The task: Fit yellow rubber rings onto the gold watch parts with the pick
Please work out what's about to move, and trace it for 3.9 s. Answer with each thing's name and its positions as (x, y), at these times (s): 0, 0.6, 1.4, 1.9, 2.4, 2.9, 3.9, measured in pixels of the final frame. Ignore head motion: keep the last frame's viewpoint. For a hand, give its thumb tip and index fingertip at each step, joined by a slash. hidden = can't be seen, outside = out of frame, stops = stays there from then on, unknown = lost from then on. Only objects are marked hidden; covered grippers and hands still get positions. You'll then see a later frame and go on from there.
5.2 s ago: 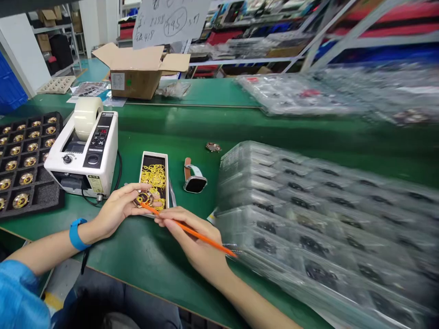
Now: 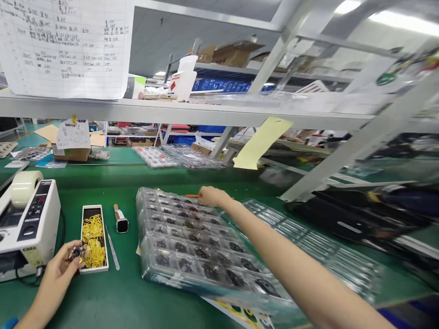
orange pick: (193, 196) (111, 244) (118, 242) (116, 244) (109, 250) (108, 251) (110, 265)
gold watch part: (78, 252) (92, 247) (98, 250) (97, 251) (91, 252) (93, 253) (94, 258)
dark round watch insert: hidden (101, 237) (99, 249) (98, 251) hidden hidden hidden
left hand: (79, 252)/(81, 243) (92, 251)/(95, 230) (99, 254)/(104, 238) (100, 256)/(103, 241) (99, 250)/(96, 247) (96, 257)/(100, 257) (101, 257)/(96, 253)
right hand: (190, 196)/(194, 199) (103, 242)/(99, 246) (103, 247)/(104, 252) (102, 246)/(104, 253) (99, 251)/(101, 250) (99, 251)/(100, 258) (100, 254)/(96, 255)

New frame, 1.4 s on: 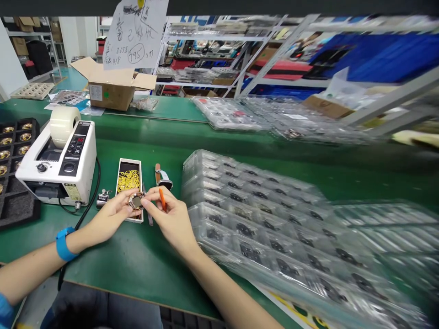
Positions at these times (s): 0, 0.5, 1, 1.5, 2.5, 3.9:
orange pick: (163, 199) (158, 200) (149, 204) (148, 205) (149, 219) (147, 171)
gold watch part: (136, 201) (135, 202) (128, 202) (130, 203) (131, 208) (131, 209)
left hand: (138, 206)/(143, 191) (139, 208)/(142, 194) (138, 202)/(133, 198) (133, 207)/(136, 208) (140, 209)/(132, 203) (139, 208)/(135, 196)
right hand: (142, 200)/(142, 205) (141, 199)/(141, 206) (136, 202)/(139, 202) (137, 202)/(138, 209) (138, 206)/(134, 205) (145, 152)/(134, 118)

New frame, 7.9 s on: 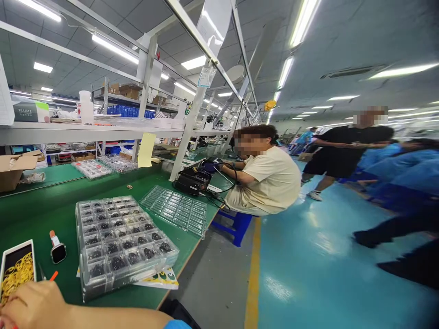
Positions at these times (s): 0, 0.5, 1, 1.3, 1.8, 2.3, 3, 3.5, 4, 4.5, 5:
orange pick: hidden hidden (26, 328) outside (32, 323) (31, 328) (46, 297) (35, 311) (33, 313) (33, 300) (47, 287)
gold watch part: hidden hidden (1, 326) outside (3, 322) (5, 326) outside outside outside (2, 322) (13, 304)

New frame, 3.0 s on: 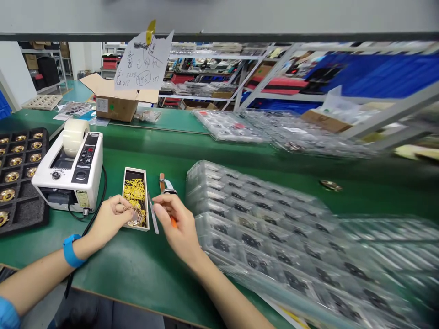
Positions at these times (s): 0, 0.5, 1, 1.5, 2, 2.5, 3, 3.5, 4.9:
orange pick: (173, 220) (159, 221) (155, 221) (158, 213) (175, 213) (168, 219) (167, 208) (162, 209) (154, 223)
gold watch part: (134, 217) (134, 215) (130, 212) (132, 208) (143, 202) (136, 204) (142, 203) (139, 212) (132, 218)
left hand: (138, 213)/(130, 211) (142, 212)/(135, 211) (142, 215)/(135, 211) (138, 209)/(134, 212) (116, 222)/(120, 210) (62, 197)/(63, 206) (132, 199)/(122, 211) (139, 210)/(129, 220) (148, 233)/(150, 217)
right hand: (152, 206)/(151, 205) (141, 214)/(138, 215) (141, 212)/(144, 224) (141, 207)/(146, 226) (144, 208)/(147, 215) (143, 210)/(141, 217) (156, 203)/(152, 209) (149, 209)/(148, 216) (144, 218)/(139, 220)

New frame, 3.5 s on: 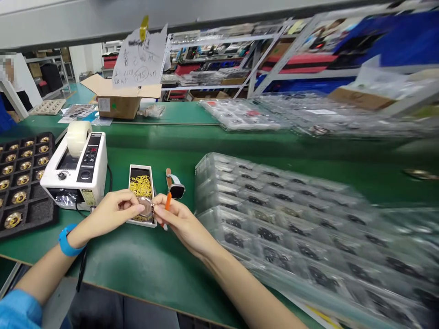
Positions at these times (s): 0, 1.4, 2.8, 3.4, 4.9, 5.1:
orange pick: (167, 205) (159, 219) (185, 189) (175, 207) (186, 211) (194, 220)
gold watch part: (145, 208) (138, 215) (180, 149) stops
gold watch part: hidden hidden (92, 173) (133, 192) (136, 201) (135, 203)
left hand: (144, 206)/(135, 217) (155, 229)/(155, 213) (84, 165)/(79, 163) (136, 193)/(135, 180) (145, 205)/(142, 191) (146, 205)/(142, 197)
right hand: (153, 205)/(154, 212) (148, 214)/(145, 216) (178, 172)/(165, 191) (158, 204)/(149, 203) (174, 203)/(159, 199) (181, 208)/(161, 205)

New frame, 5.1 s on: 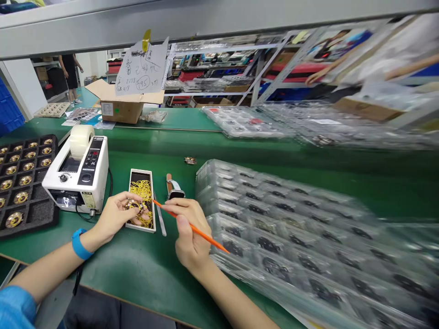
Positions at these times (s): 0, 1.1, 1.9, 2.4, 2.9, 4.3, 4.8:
orange pick: (191, 227) (170, 210) (437, 228) (345, 229) (253, 231) (170, 208) (164, 209)
gold watch part: (134, 207) (128, 194) (125, 189) (127, 197) (133, 206) (145, 208) (141, 208)
dark round watch insert: hidden hidden hidden hidden (223, 224) (144, 209) (140, 208)
left hand: (145, 209)/(141, 201) (134, 203)/(133, 185) (134, 193)/(125, 179) (136, 203)/(131, 187) (147, 212)/(147, 206) (149, 217)/(153, 199) (150, 210)/(148, 201)
right hand: (179, 214)/(160, 210) (150, 210)/(158, 220) (424, 240)/(403, 241) unknown

